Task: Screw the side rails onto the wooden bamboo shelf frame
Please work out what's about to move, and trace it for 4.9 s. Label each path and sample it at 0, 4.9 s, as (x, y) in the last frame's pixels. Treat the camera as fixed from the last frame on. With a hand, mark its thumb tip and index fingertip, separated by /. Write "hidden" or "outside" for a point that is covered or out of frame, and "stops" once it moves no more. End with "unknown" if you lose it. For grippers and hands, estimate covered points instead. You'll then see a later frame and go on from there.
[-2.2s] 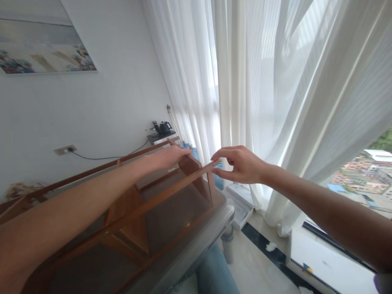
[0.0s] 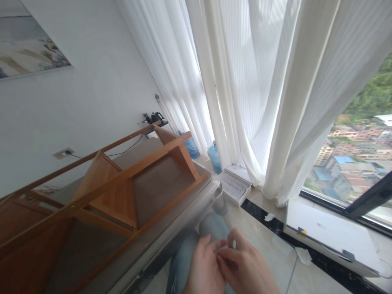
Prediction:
right hand: (220, 254)/(219, 261) (184, 137)/(180, 141)

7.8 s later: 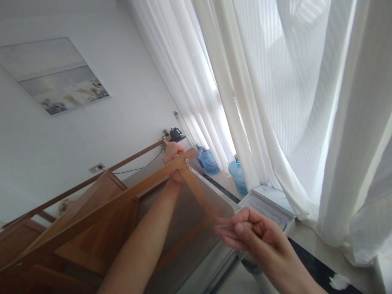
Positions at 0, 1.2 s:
right hand: (236, 222)/(231, 225) (230, 214)/(226, 210)

